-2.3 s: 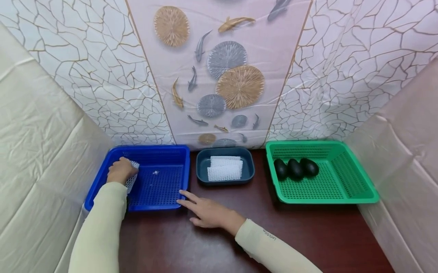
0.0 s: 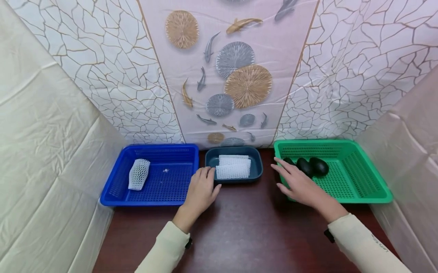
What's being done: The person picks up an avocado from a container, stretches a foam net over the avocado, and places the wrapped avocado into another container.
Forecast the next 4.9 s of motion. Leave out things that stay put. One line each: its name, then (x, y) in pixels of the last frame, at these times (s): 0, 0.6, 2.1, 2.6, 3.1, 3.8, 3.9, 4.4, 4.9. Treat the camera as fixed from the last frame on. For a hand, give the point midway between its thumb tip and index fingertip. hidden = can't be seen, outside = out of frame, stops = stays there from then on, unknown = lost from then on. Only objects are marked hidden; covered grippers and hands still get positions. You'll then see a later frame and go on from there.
dark avocado: (319, 167) (319, 167) (319, 167) (319, 167) (318, 162) (317, 155) (316, 154) (311, 151) (299, 151)
right hand: (278, 174) (299, 160) (321, 155) (322, 159) unknown

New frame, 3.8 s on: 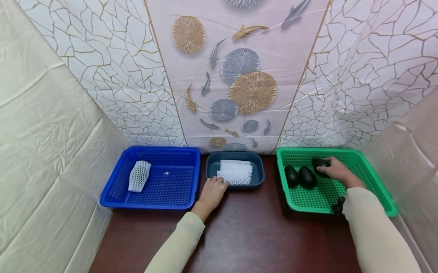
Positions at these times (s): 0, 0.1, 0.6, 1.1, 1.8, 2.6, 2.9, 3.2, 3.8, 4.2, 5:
dark avocado: (320, 165) (320, 164) (315, 160) (303, 160) (283, 171) (260, 194) (256, 202) (257, 207) stops
right hand: (325, 162) (324, 161) (317, 159) (304, 159) (285, 170) (263, 193) (260, 201) (261, 205) (260, 207) stops

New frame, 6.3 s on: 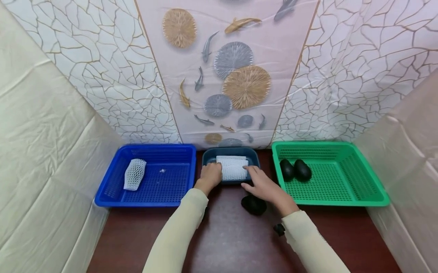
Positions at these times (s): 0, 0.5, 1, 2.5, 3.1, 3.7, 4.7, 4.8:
white foam net sleeve: (233, 173) (233, 172) (234, 168) (237, 169) (240, 172) (244, 175) (238, 183) (238, 183)
left hand: (224, 170) (225, 170) (226, 167) (230, 169) (234, 170) (244, 170) (238, 168) (239, 168)
right hand: (246, 174) (246, 171) (251, 166) (254, 167) (254, 170) (253, 176) (252, 184) (252, 183)

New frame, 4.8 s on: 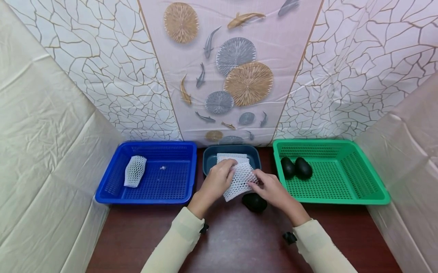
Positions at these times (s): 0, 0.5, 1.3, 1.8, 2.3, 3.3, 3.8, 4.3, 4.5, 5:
left hand: (240, 166) (247, 173) (244, 173) (239, 171) (241, 174) (251, 182) (242, 181) (237, 179) stops
right hand: (253, 180) (253, 177) (251, 176) (255, 185) (256, 182) (255, 184) (259, 181) (257, 195) (257, 197) (258, 200)

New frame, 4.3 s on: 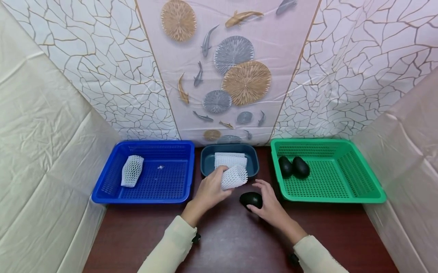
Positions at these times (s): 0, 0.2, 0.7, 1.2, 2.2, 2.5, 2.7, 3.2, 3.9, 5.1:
dark avocado: (251, 201) (252, 201) (252, 201) (252, 197) (262, 181) (261, 180) (258, 181) (253, 184) (248, 186) (244, 190)
white foam net sleeve: (234, 177) (233, 177) (232, 179) (232, 179) (233, 180) (234, 180) (235, 181) (239, 183) (241, 186) (242, 189)
left hand: (235, 178) (234, 178) (233, 179) (232, 179) (232, 179) (233, 179) (235, 180) (240, 181) (243, 185) (246, 184)
right hand: (255, 194) (255, 196) (255, 199) (255, 195) (267, 180) (266, 179) (263, 181) (256, 183) (255, 186) (248, 186)

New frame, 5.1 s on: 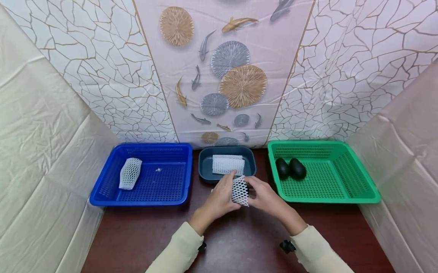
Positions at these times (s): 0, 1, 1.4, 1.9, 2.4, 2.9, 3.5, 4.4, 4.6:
dark avocado: (241, 190) (242, 190) (241, 190) (231, 182) (209, 168) (183, 158) (166, 157) (155, 164) (154, 165)
white foam net sleeve: (240, 190) (242, 190) (241, 190) (233, 182) (211, 167) (186, 157) (168, 155) (157, 163) (155, 164)
left hand: (243, 186) (243, 188) (242, 187) (233, 182) (213, 168) (189, 159) (171, 156) (158, 162) (156, 162)
right hand: (246, 187) (248, 188) (245, 187) (247, 181) (240, 181) (219, 188) (194, 197) (188, 204) (188, 205)

